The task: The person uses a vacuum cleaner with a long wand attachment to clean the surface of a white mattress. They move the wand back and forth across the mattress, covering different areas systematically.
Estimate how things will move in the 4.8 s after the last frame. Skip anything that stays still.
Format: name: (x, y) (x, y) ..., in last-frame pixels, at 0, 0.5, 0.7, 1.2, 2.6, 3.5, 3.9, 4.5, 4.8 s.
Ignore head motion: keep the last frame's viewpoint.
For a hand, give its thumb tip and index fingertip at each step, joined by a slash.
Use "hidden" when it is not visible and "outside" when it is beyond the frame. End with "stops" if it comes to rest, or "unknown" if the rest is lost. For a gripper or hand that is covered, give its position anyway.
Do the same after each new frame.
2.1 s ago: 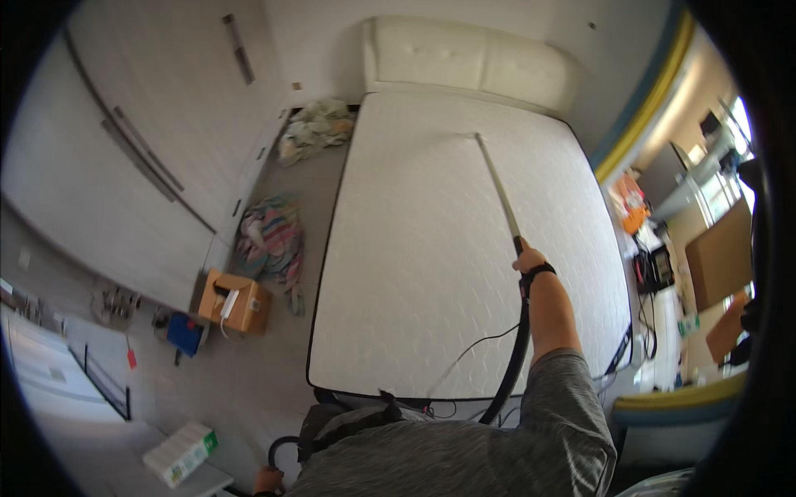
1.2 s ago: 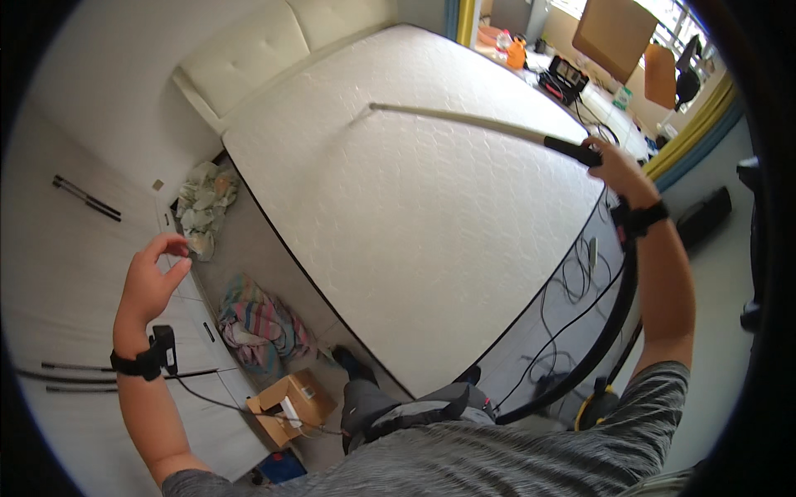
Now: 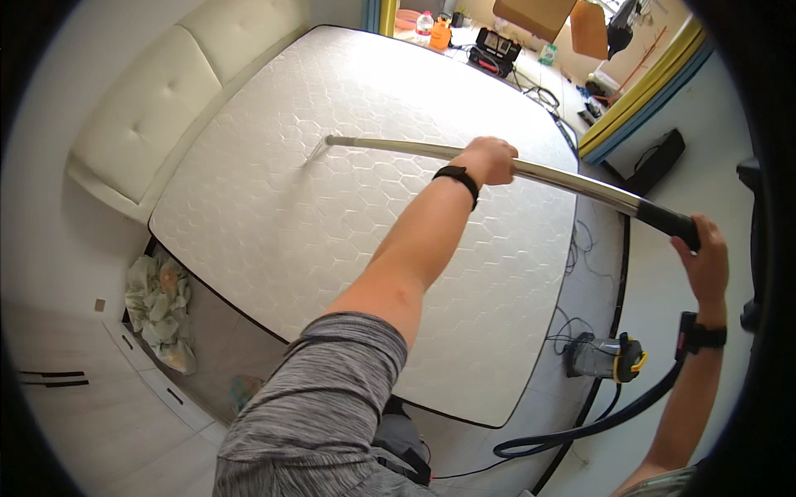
metal vacuum wand with clear nozzle and black hose: (512, 166) (392, 110) (301, 112) (381, 164) (333, 202) (289, 189) (371, 267) (321, 215) (397, 322)
left hand: (510, 177)/(510, 160) (407, 118)/(411, 118) (302, 116)/(300, 116) (407, 168)/(410, 170) (361, 224)/(361, 220) (293, 190)/(293, 191) (364, 318)/(364, 320) (320, 223)/(322, 220) (364, 395)/(374, 396)
right hand: (679, 238)/(693, 224) (595, 129)/(614, 146) (401, 124)/(426, 121) (585, 223)/(593, 241) (473, 333)/(499, 324) (358, 352)/(380, 348) outside (362, 412)/(381, 405) outside

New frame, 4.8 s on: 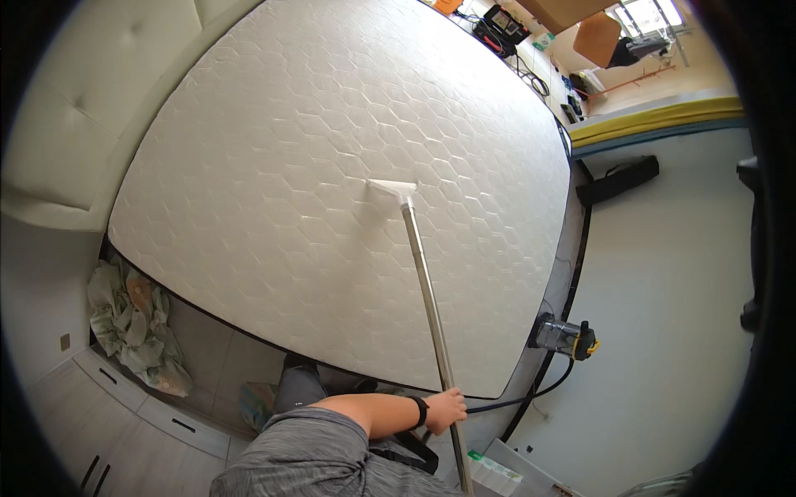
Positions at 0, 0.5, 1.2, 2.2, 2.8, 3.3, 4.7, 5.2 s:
metal vacuum wand with clear nozzle and black hose: (438, 335) (439, 267) (483, 329) (535, 334) (561, 292) (561, 289) (561, 308) (550, 322)
left hand: (446, 416)/(452, 414) (416, 239)/(416, 226) (480, 353)/(487, 347) (548, 354)/(548, 354) (554, 299)/(553, 293) (580, 326)/(586, 312) (575, 332)/(576, 319) (540, 320)/(537, 307)
right hand: outside (484, 396)/(491, 388) (516, 446)/(521, 440) (573, 419)/(575, 414) (600, 358)/(597, 350) (608, 349)/(607, 345) (607, 366)/(604, 365) (590, 365)/(591, 355)

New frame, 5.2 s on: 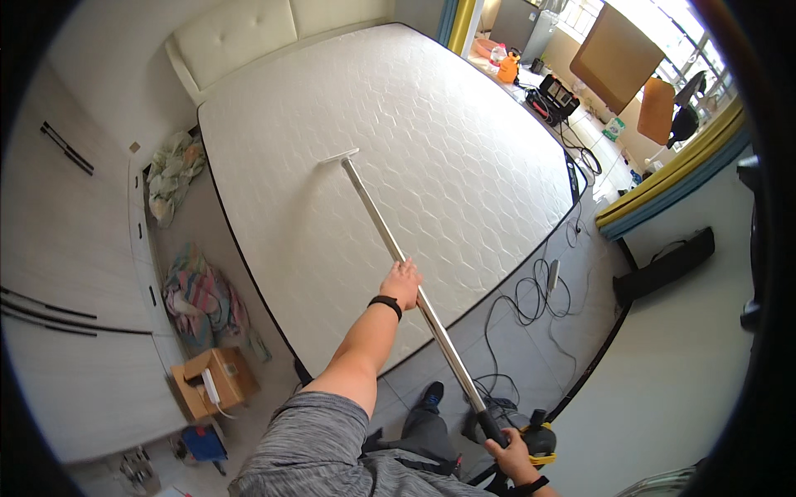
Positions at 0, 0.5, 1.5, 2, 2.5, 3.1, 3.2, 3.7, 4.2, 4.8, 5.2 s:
metal vacuum wand with clear nozzle and black hose: (420, 298) (374, 305) (277, 114) (344, 173) (281, 94) (246, 123) (247, 107) (229, 106) (240, 111) (208, 167) (244, 109)
left hand: (414, 298)/(417, 278) (379, 323)/(382, 307) (284, 118)/(285, 104) (319, 188)/(344, 176) (290, 102)/(295, 93) (245, 130)/(252, 124) (249, 117)/(257, 111) (226, 112)/(237, 107) (240, 115)/(242, 116) (161, 165)/(161, 167) (251, 112)/(254, 114)
right hand: (487, 445)/(502, 435) (434, 486)/(450, 476) (284, 149)/(301, 153) (340, 349)/(365, 356) (251, 141)/(265, 143) (176, 203)/(183, 217) (175, 171)/(181, 184) (151, 165)/(153, 178) (150, 166)/(148, 180) (94, 227)/(89, 234) (158, 153)/(155, 165)

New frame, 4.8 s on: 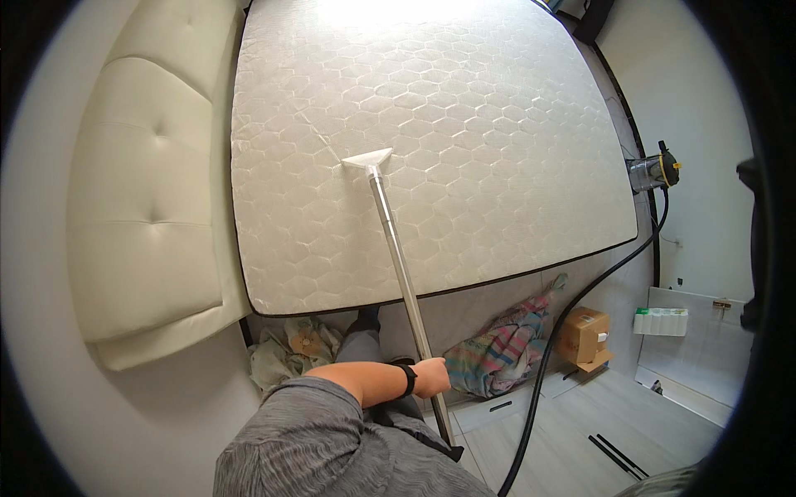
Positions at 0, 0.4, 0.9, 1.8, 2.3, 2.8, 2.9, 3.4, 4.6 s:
metal vacuum wand with clear nozzle and black hose: (412, 308) (385, 213) (407, 305) (352, 156) (332, 253) (346, 298) (338, 251) (389, 341) (276, 268)
left hand: (428, 383)/(431, 383) (383, 207)/(385, 204) (413, 365)/(417, 364) (364, 257)/(367, 265) (348, 397)/(350, 399) (388, 456)/(374, 453) (385, 428)/(370, 422) outside (356, 424)/(341, 423)
right hand: (471, 488)/(470, 495) (433, 385)/(435, 392) (433, 482)/(434, 491) (369, 297)/(387, 285) (353, 243)/(321, 237) (349, 270)/(344, 263) (345, 218)/(340, 211) (410, 393)/(411, 389) (275, 226)/(267, 214)

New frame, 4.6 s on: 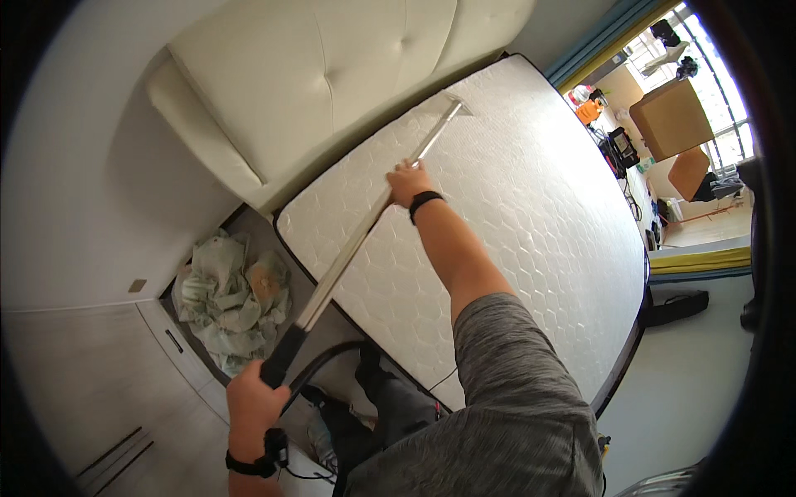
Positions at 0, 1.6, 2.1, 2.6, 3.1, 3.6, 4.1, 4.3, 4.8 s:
metal vacuum wand with clear nozzle and black hose: (363, 230) (311, 430) (310, 385) (280, 471) (377, 371) (415, 339) (405, 332) (477, 295) (365, 455)
right hand: (383, 201)/(387, 187) (316, 468)/(314, 464) (327, 314)/(328, 302) (284, 449)/(281, 443) (393, 323)/(392, 317) (412, 326)/(417, 319) (409, 314)/(409, 309) (489, 248)/(492, 230) (367, 463)/(365, 453)

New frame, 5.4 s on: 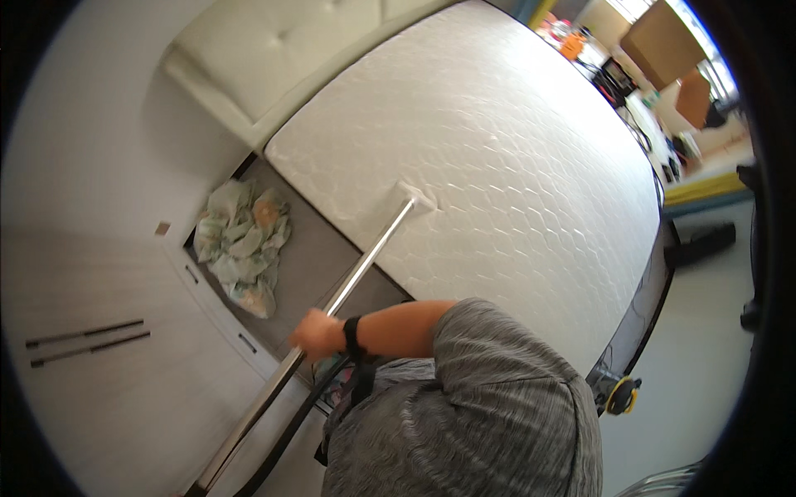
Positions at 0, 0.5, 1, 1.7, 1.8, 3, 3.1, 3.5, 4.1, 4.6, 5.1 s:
metal vacuum wand with clear nozzle and black hose: (313, 329) (456, 215) (356, 316) (457, 294) (452, 301) (407, 420) (396, 429) (415, 453) (446, 381) (510, 280) (438, 373)
left hand: outside (374, 358)/(360, 338) outside/(227, 494) (392, 429)/(380, 417) (386, 448)/(374, 438) outside outside outside outside (449, 431)/(430, 421) outside
right hand: (310, 354)/(308, 346) (472, 190)/(476, 171) (348, 342)/(350, 340) (488, 243)/(486, 226) (478, 263)/(477, 245) (406, 371)/(402, 364) (390, 380)/(387, 373) (416, 430)/(410, 423) (453, 336)/(451, 327) (515, 238)/(519, 228) (441, 398)/(436, 385)

